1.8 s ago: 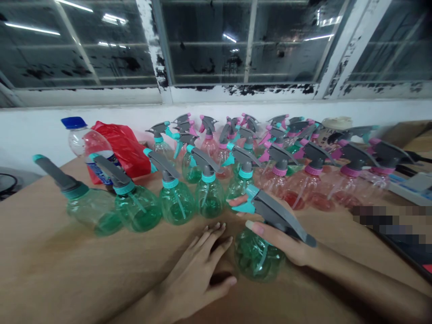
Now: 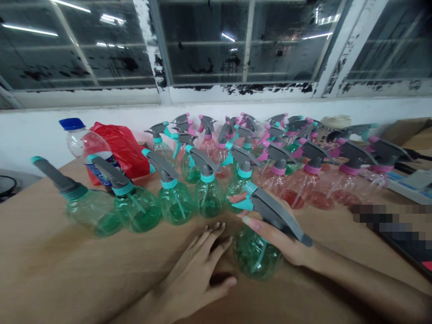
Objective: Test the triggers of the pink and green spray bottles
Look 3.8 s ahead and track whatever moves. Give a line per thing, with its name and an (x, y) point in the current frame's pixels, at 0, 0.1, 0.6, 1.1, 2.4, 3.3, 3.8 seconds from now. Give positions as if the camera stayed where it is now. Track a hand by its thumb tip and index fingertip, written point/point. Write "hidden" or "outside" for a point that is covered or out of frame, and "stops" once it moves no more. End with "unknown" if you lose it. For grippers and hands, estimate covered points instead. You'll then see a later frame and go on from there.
left hand: (232, 282)/(232, 241) (232, 281)/(231, 241) (231, 280)/(231, 241) (231, 280)/(232, 240) (232, 281)/(232, 240) (231, 279)/(232, 236) (233, 278)/(233, 232)

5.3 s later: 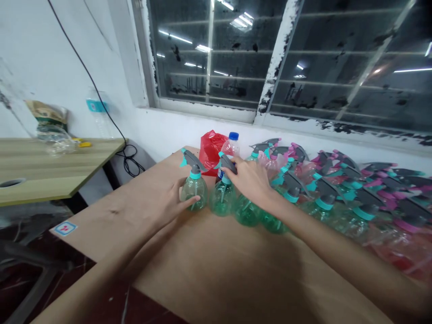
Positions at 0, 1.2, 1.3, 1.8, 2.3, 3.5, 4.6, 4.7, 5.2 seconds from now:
green spray bottle: (223, 191) (373, 296) (391, 303) (416, 290) (428, 281) (424, 276) stops
left hand: (199, 195)/(191, 181) outside/(340, 265) outside/(361, 271) outside/(369, 259) (351, 305)/(335, 256) (352, 303)/(341, 263) (352, 302)/(337, 263) stops
right hand: (225, 168)/(231, 164) (418, 303)/(393, 258) outside/(405, 252) (428, 260)/(412, 240) (411, 251)/(388, 239) (410, 246)/(387, 233) (414, 246)/(394, 234) (411, 245)/(390, 232) (409, 246)/(391, 234)

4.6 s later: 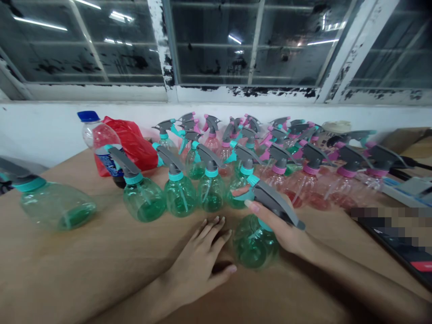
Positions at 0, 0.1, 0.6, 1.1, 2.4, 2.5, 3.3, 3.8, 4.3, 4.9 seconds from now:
right hand: (247, 206)/(240, 198) (247, 205)/(239, 197) (246, 206)/(239, 199) (247, 208)/(239, 199) (248, 206)/(240, 197) (247, 206)/(239, 196) (248, 208)/(246, 215) (247, 206)/(240, 196) (249, 205)/(241, 198) (247, 205)/(244, 206)

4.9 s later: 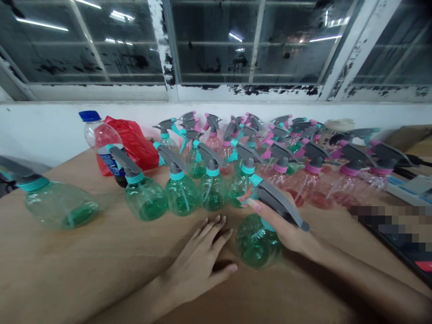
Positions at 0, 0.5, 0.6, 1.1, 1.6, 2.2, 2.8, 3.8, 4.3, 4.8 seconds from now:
green spray bottle: (261, 229) (255, 236) (249, 241) (128, 299) (104, 219) (103, 204) (100, 195) stops
green spray bottle: (143, 192) (143, 192) (143, 192) (143, 192) (143, 192) (143, 207) (188, 265) (261, 236) (261, 233) (260, 229)
left hand: (235, 269)/(232, 233) (244, 285)/(234, 224) (247, 300)/(235, 223) outside/(128, 272) (94, 230)/(77, 209) (89, 217)/(64, 195) (188, 314)/(173, 268) (240, 293)/(233, 233) (232, 283)/(230, 224) (230, 279)/(229, 225)
right hand: (249, 204)/(245, 205) (246, 218)/(237, 199) (236, 226)/(227, 205) outside/(59, 252) (94, 165)/(110, 152) (110, 178)/(133, 173) (126, 283)/(173, 249) (249, 211)/(237, 198) (248, 206)/(244, 211) (246, 210)/(236, 195)

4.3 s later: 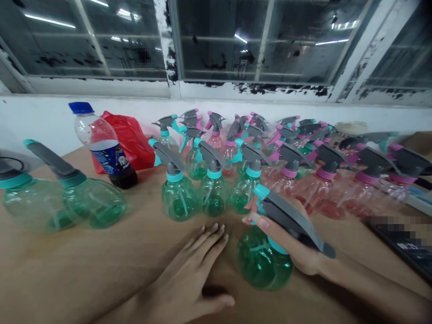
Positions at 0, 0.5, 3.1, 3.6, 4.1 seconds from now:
left hand: (232, 303)/(232, 233) (230, 298)/(230, 234) (228, 296)/(230, 239) stops
right hand: (255, 217)/(250, 222) (253, 221)/(241, 203) (252, 221)/(240, 203) (253, 219)/(247, 212) unknown

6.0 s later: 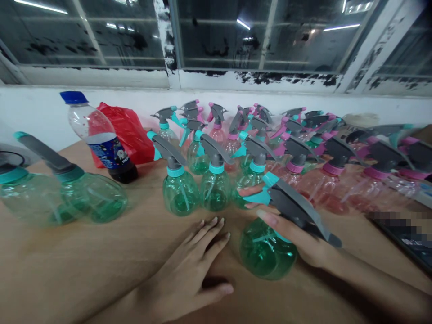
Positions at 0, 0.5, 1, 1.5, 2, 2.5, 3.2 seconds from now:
green spray bottle: (271, 238) (271, 237) (275, 240) (267, 243) (161, 284) (112, 234) (124, 198)
green spray bottle: (180, 185) (180, 185) (180, 185) (180, 185) (180, 185) (180, 185) (180, 195)
left hand: (231, 291)/(232, 236) (230, 289)/(232, 238) (230, 287)/(233, 234) (232, 288)/(231, 234) (186, 316)/(172, 257) (115, 250)/(107, 222) (130, 209)/(110, 189)
right hand: (260, 217)/(249, 198) (259, 217)/(249, 199) (263, 223)/(252, 208) (256, 224)/(243, 202) (131, 265)/(118, 233) (86, 251)/(119, 210) (155, 160)/(176, 156)

